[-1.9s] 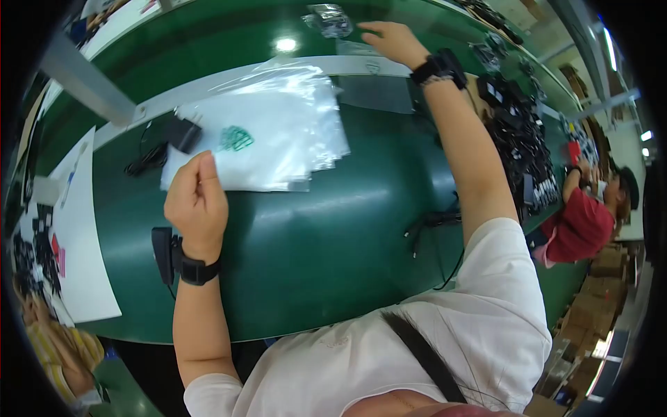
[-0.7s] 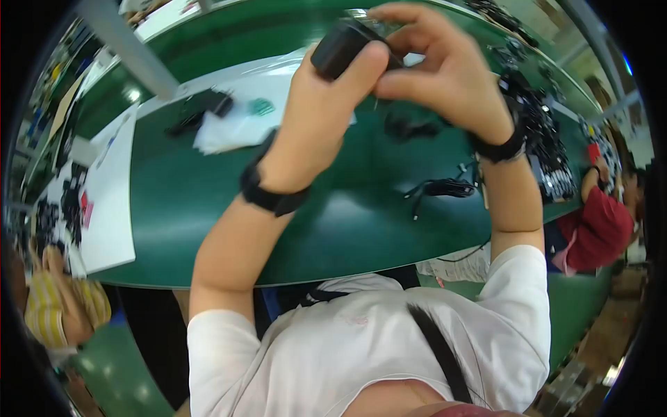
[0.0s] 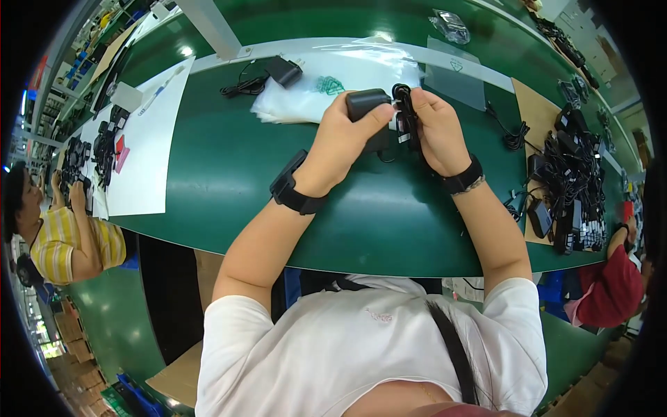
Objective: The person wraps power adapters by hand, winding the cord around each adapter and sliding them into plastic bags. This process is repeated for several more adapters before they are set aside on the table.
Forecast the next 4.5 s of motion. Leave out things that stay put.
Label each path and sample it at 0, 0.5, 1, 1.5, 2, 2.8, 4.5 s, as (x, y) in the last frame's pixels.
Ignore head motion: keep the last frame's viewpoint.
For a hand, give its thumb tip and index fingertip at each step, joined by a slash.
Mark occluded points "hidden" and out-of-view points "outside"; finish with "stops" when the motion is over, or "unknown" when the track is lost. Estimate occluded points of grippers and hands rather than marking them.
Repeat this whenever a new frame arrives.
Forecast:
black power adapter with cord: (373, 109) (364, 117) (365, 122) (369, 114) (385, 117) (573, 64) (622, 145)
clear plastic bag: (454, 73) (454, 73) (454, 73) (454, 73) (454, 73) (454, 73) (451, 87)
left hand: (390, 106)/(376, 99) (381, 111)/(365, 108) (382, 134)/(361, 121) (391, 127)/(364, 109) (398, 137)/(368, 111) (454, 94)/(448, 73) (440, 100)/(432, 96)
right hand: (417, 88)/(399, 95) (397, 113)/(388, 97) (392, 136)/(384, 108) (386, 147)/(383, 104) (414, 119)/(397, 114) (581, 86)/(574, 80) unknown

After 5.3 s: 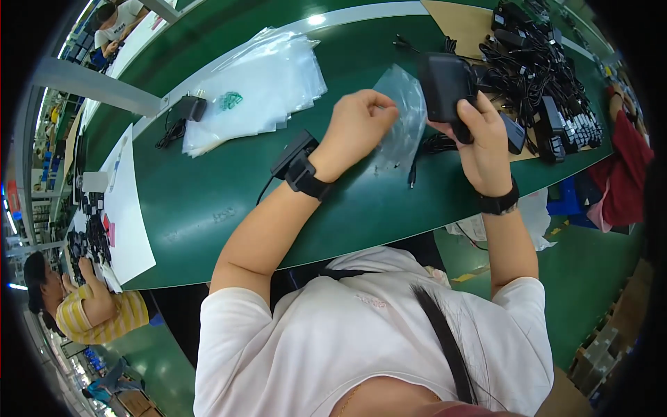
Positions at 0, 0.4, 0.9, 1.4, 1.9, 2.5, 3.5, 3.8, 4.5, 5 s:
black power adapter with cord: (450, 89) (455, 97) (462, 133) (435, 154) (406, 77) (366, 59) (260, 131) (224, 141) (211, 146) (257, 129)
clear plastic bag: (400, 117) (379, 96) (407, 135) (391, 115) (397, 71) (369, 67) (303, 128) (285, 122) (245, 105) (275, 99)
left hand: (394, 112)/(390, 113) (344, 76)/(341, 74) (409, 157)/(405, 150) (405, 115)/(398, 118) (411, 136)/(406, 133) (438, 152)/(433, 138) (292, 129)/(297, 112) (267, 136)/(264, 112) (253, 135)/(246, 106) (282, 119)/(267, 110)
right hand: (464, 96)/(450, 87) (468, 110)/(458, 94) (482, 149)/(459, 125) (434, 168)/(452, 131) (412, 96)/(411, 71) (368, 82)/(399, 37) (325, 128)/(292, 94) (315, 92)/(299, 69) (300, 98)/(267, 102) (282, 103)/(277, 99)

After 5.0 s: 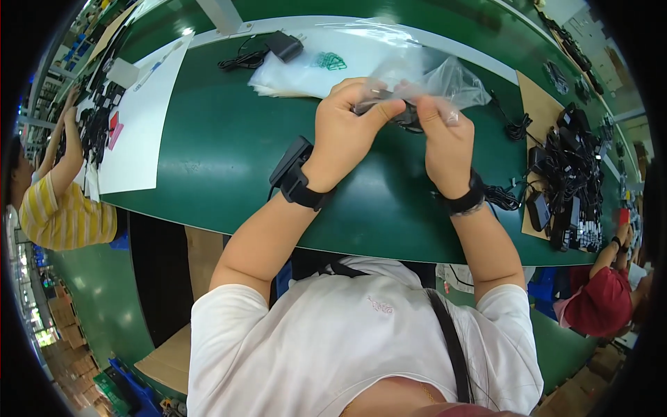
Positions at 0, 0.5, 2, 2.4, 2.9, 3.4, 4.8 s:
black power adapter with cord: (394, 107) (392, 118) (492, 20) stops
clear plastic bag: (419, 92) (408, 101) (492, 20) stops
black power adapter with cord: hidden hidden (575, 120) (625, 130) (429, 7) (289, 5) (355, 77)
left hand: (403, 110)/(389, 93) (384, 90)/(384, 86) (311, 79)/(313, 73) (314, 79)/(311, 72) outside/(463, 6) outside (381, 86)/(355, 68)
right hand: (419, 98)/(407, 90) (411, 115)/(397, 108) (565, 132)/(573, 115) (638, 135)/(634, 123) (472, 81)/(482, 23) (427, 57)/(407, 60) (390, 104)/(384, 67)

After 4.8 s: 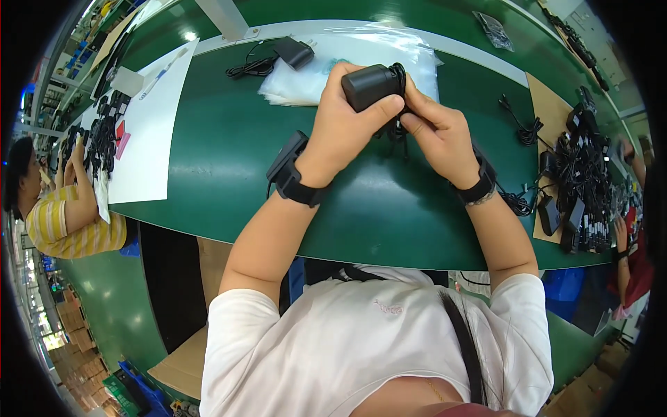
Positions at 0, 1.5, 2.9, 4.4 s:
black power adapter with cord: (372, 89) (372, 102) (549, 55) (400, 124)
clear plastic bag: hidden hidden (356, 91) (332, 109)
left hand: (399, 99)/(372, 79) (405, 118)/(376, 89) (384, 76)/(370, 75) (393, 93)/(390, 96)
right hand: (407, 115)/(400, 77) (434, 91)/(395, 86) (551, 62)/(549, 49) (411, 137)/(403, 107)

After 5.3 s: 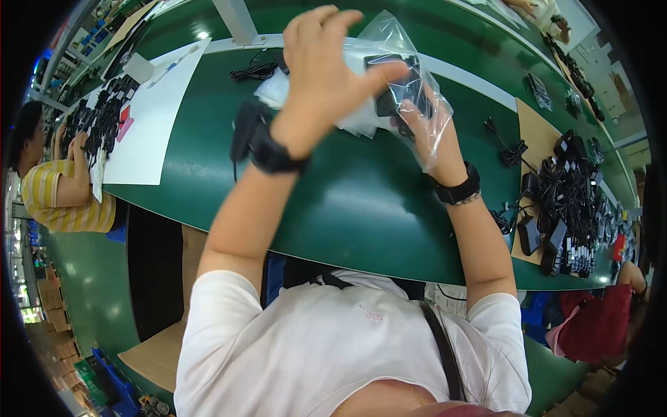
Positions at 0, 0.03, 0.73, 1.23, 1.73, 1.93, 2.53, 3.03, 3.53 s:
black power adapter with cord: (394, 85) (390, 89) (358, 107) (328, 89) (332, 95) (336, 98) (374, 123) (372, 132) (379, 109)
clear plastic bag: (401, 83) (398, 87) (367, 115) (361, 96) (370, 88) (380, 81) (396, 112) (382, 127) (377, 102)
left hand: (412, 101)/(384, 49) (393, 78)/(363, 34) (380, 118)/(384, 111) (352, 102)/(353, 89) (353, 104)/(350, 79) (362, 108)/(354, 72) (372, 114)/(373, 112) (347, 99)/(349, 110) (324, 88)/(309, 82)
right hand: (402, 101)/(408, 73) (398, 106)/(398, 79) (369, 140)/(385, 88) (435, 99)/(429, 69) (457, 90)/(452, 68) (431, 110)/(399, 84) (395, 118)/(388, 113) (392, 121)/(375, 118) (407, 83)/(394, 73)

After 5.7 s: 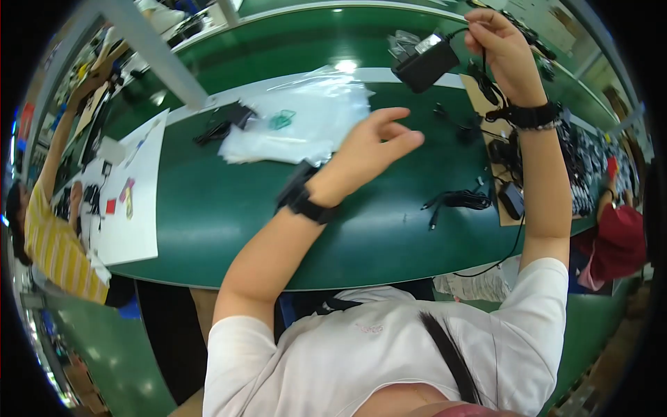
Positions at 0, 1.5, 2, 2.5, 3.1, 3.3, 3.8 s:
black power adapter with cord: (427, 65) (212, 26) (301, 132) (298, 139) (301, 141) (296, 140) (286, 153)
left hand: (413, 135)/(405, 112) (147, 11)/outside (309, 123)/(307, 115) (313, 132)/(304, 123) (317, 137)/(306, 129) (308, 135)/(296, 128) (303, 153)/(307, 122)
right hand: (475, 25)/(466, 18) (344, 137)/(330, 104) (346, 120)/(339, 102) (332, 148)/(326, 114) (338, 149)/(329, 115) (332, 153)/(321, 116) (330, 169)/(310, 121)

